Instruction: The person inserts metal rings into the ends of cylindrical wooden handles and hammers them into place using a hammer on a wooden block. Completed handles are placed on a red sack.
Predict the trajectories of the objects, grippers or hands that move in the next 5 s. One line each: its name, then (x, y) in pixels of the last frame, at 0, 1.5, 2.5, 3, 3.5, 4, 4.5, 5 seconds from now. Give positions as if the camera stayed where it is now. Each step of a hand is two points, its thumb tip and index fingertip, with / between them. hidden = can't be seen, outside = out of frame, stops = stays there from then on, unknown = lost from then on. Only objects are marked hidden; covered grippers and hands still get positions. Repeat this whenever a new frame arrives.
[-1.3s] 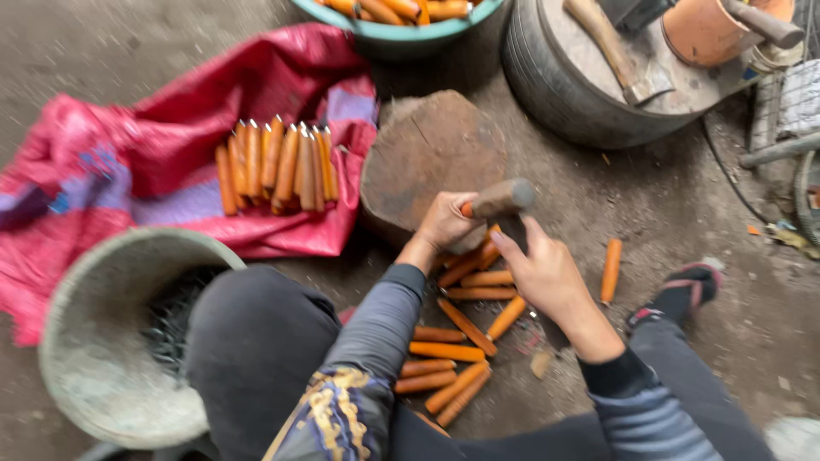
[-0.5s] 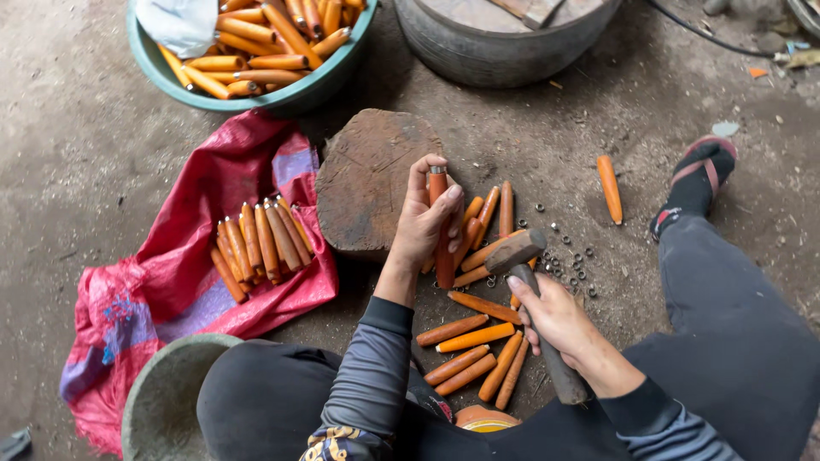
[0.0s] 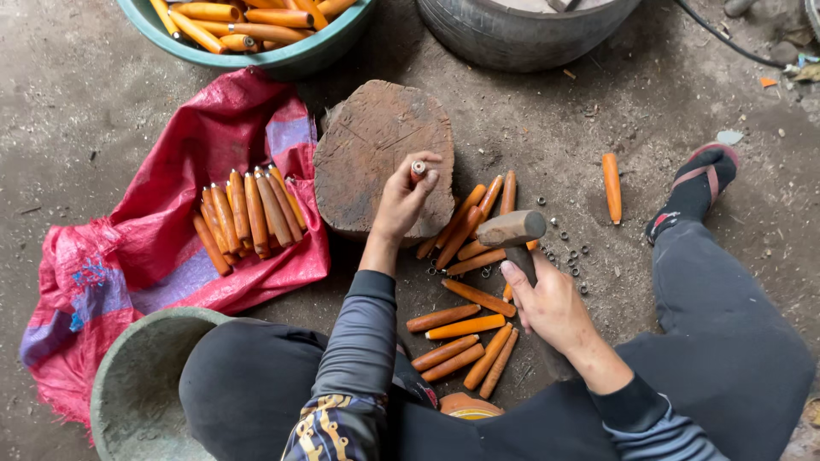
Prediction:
small sledge hammer: (519, 256) (442, 183) (451, 191) (432, 184) stops
orange wooden handle: (418, 179) (428, 192) (402, 172) (278, 125) hidden hidden hidden hidden
orange wooden handle: (478, 297) (478, 297) (478, 297) (478, 297) (478, 297) (475, 321) (493, 307) (525, 233)
small metal ring: hidden hidden hidden hidden hidden hidden (574, 235) (543, 240)
left hand: (439, 176)/(436, 168) (452, 190)/(433, 202) (395, 161)/(409, 163) (285, 127)/(288, 140) (231, 185)/(189, 181) (487, 314)/(491, 305) (491, 322)/(493, 315) (531, 262)/(533, 225)
right hand: (505, 264)/(511, 270) (456, 203)/(474, 179) (448, 207)/(464, 193) (503, 229)/(515, 212) (554, 309)/(552, 309) (533, 294)/(545, 285) (570, 239)/(577, 231) (543, 243)/(540, 236)

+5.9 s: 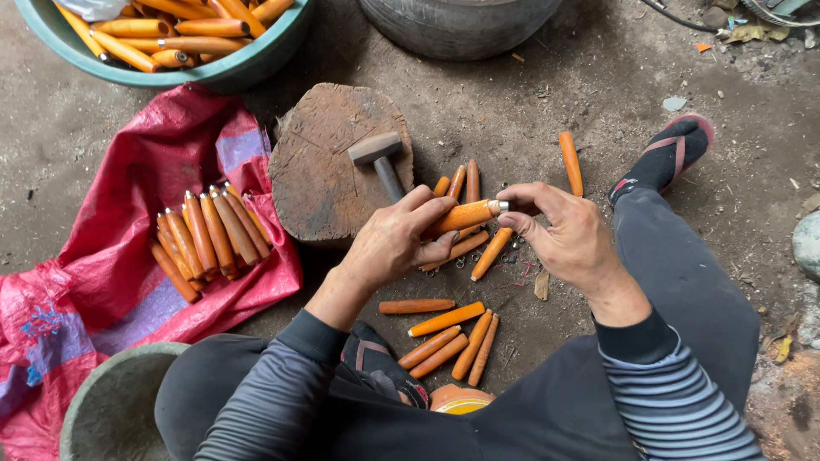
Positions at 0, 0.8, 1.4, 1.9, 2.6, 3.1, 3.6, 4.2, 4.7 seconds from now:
small sledge hammer: (383, 168) (383, 168) (383, 168) (383, 168) (388, 157) (430, 147) (360, 198) (369, 192) (388, 199)
orange wooden handle: (455, 218) (428, 211) (435, 206) (432, 217) (355, 179) (370, 186) (373, 192) (376, 194) (359, 180)
small metal ring: hidden hidden (519, 196) (473, 204) (364, 164) (382, 174) (386, 179) (391, 185) (372, 161)
left hand: (452, 240)/(452, 200) (429, 228)/(417, 208) (433, 226)/(422, 210) (442, 232)/(431, 212) (387, 174)/(377, 169) (401, 172)/(384, 187) (404, 184)/(395, 179) (404, 182)/(390, 183) (393, 166)/(371, 163)
right hand: (500, 216)/(503, 191) (518, 260)/(516, 266) (517, 196)/(521, 194) (467, 212)/(464, 191) (395, 182)/(409, 169) (457, 188)/(466, 171) (389, 215)/(404, 186) (407, 216)/(426, 186) (407, 211)/(430, 202)

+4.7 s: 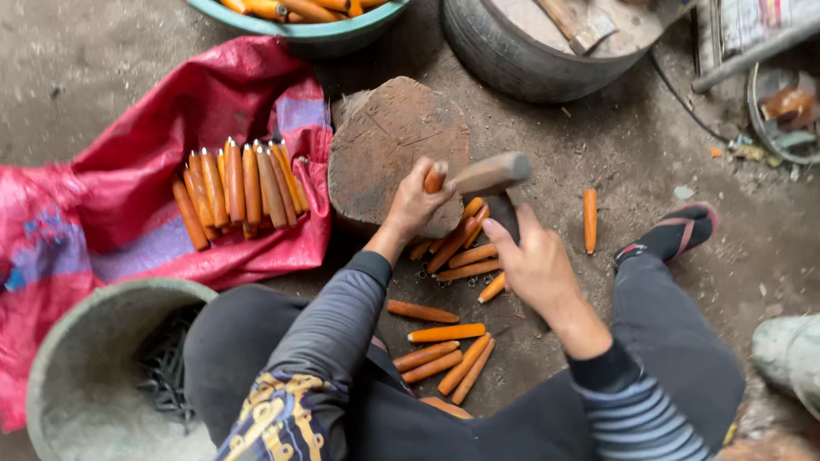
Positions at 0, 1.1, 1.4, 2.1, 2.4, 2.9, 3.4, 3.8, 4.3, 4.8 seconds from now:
small sledge hammer: (500, 202) (483, 190) (540, 190) (501, 269) (503, 261) (541, 214) (514, 198) (494, 216) (429, 162) (442, 180)
orange wooden handle: (433, 181) (443, 188) (447, 191) (437, 202) (453, 168) (456, 194) (459, 191) (415, 135) (246, 160) hidden
small metal ring: (441, 168) (450, 182) (453, 186) (441, 144) (462, 157) (462, 190) (465, 186) (424, 115) hidden hidden
left hand: (459, 178)/(439, 169) (467, 190)/(465, 183) (470, 188)/(447, 190) (464, 166)/(450, 162) (473, 172)/(468, 169) (481, 196)/(459, 195) (479, 193)/(464, 192) (436, 142)/(415, 133) (258, 160)/(243, 148) (279, 142)/(244, 111)
right hand: (493, 219)/(505, 218) (474, 206)/(495, 191) (515, 206)/(537, 182) (489, 266)/(488, 283) (492, 265)/(492, 278) (524, 232)/(539, 214) (499, 214)/(516, 203) (488, 217)/(489, 231) (422, 186)/(439, 163) (508, 286)/(514, 286)

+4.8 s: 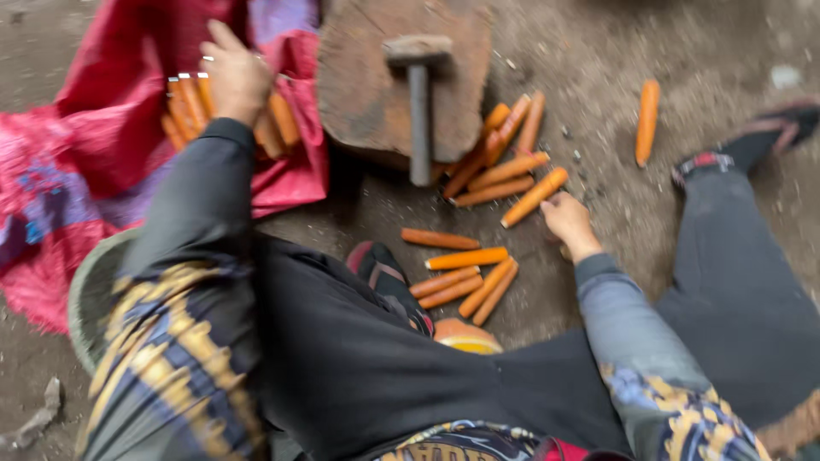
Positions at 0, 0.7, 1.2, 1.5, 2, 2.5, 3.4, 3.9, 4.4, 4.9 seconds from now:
small sledge hammer: (419, 92) (419, 92) (419, 92) (419, 92) (419, 92) (419, 92) (419, 92) (457, 93) (496, 197) (471, 201)
orange wooden handle: (451, 292) (439, 303) (428, 286) (452, 233) (482, 204) (586, 214) (467, 82) (389, 78) (450, 106) (449, 106)
orange wooden handle: (445, 280) (431, 281) (422, 282) (444, 249) stops
orange wooden handle: (486, 287) (486, 287) (467, 275) (493, 223) (519, 192) (499, 256) stops
orange wooden handle: (496, 293) (496, 293) (488, 285) (514, 279) stops
small metal ring: hidden hidden hidden hidden (669, 198) (655, 225) (501, 39) (399, 56) (465, 89) (467, 87)
left hand: (257, 55)/(205, 20) (462, 287)/(455, 285) (444, 273)/(440, 274) (451, 219)/(452, 209) (504, 213)/(497, 191) (564, 233)/(571, 198) (491, 94)/(478, 56) (428, 56)/(417, 73) (481, 94)/(464, 101) (480, 99)/(463, 99)
right hand: (540, 201)/(549, 200) (575, 234)/(606, 239) (545, 208)/(559, 203) (554, 180)/(560, 187) (668, 207)/(670, 188) (648, 243)/(661, 220) (539, 115)/(548, 80) (456, 106)/(467, 111) (555, 174)/(541, 150) (554, 166)/(534, 150)

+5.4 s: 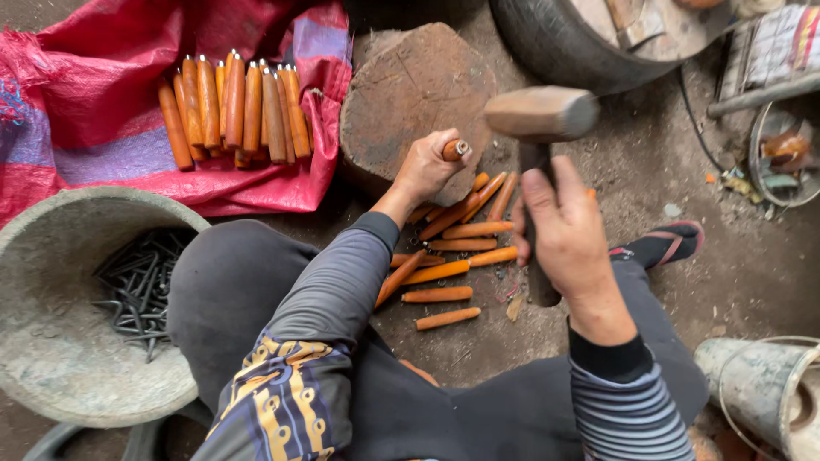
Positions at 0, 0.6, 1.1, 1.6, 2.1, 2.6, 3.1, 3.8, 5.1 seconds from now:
small sledge hammer: (537, 160) (564, 168) (547, 168) (536, 211) (539, 219) (502, 183) (504, 185) (480, 170) (466, 157)
orange wooden handle: (452, 151) (458, 162) (459, 154) (460, 152) (464, 165) (462, 169) (461, 171) (443, 147) hidden
orange wooden handle: (478, 229) (478, 229) (478, 229) (478, 229) (478, 229) (478, 229) (478, 229) hidden (498, 226)
small metal ring: (461, 147) (467, 158) (468, 150) (479, 124) (472, 161) hidden hidden (465, 92) hidden
left hand: (470, 156)/(455, 152) (475, 162)/(462, 157) (474, 162)/(461, 157) (492, 153)/(468, 141) (492, 169)/(469, 170) (486, 174)/(489, 161) (482, 176)/(480, 163) (468, 116)/(468, 122) (498, 223)/(498, 217)
right hand: (526, 179)/(519, 190) (544, 183)/(537, 194) (535, 182)/(527, 197) (532, 219)/(518, 226) (536, 227)/(521, 231) (495, 185)/(492, 206) (501, 188)/(496, 210) (466, 186)/(481, 188) (503, 271)/(509, 272)

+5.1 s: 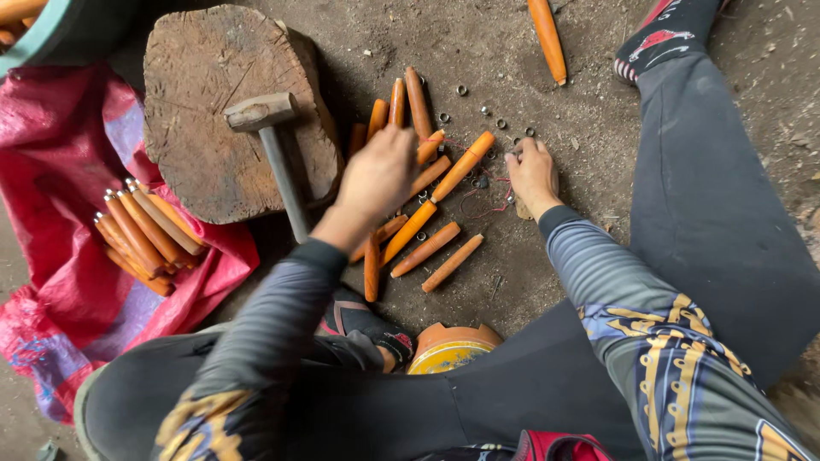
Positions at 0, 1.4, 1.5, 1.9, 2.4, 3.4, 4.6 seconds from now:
orange wooden handle: (416, 156) (324, 417) (316, 404) (305, 353) (276, 337) (216, 315) (304, 220)
small metal ring: hidden (474, 291) (466, 285) (412, 287) (382, 267) (328, 212) hidden
left hand: (412, 155)/(409, 147) (411, 309)/(399, 279) (403, 307)/(388, 276) (384, 286)/(368, 262) (369, 275)/(354, 251) (349, 247)/(340, 227) (362, 197)/(332, 177)
right hand: (509, 158)/(518, 152) (482, 308)/(482, 270) (468, 304)/(465, 267) (415, 301)/(410, 270) (388, 281)/(378, 252) (333, 271)/(321, 207) (469, 158)/(471, 146)

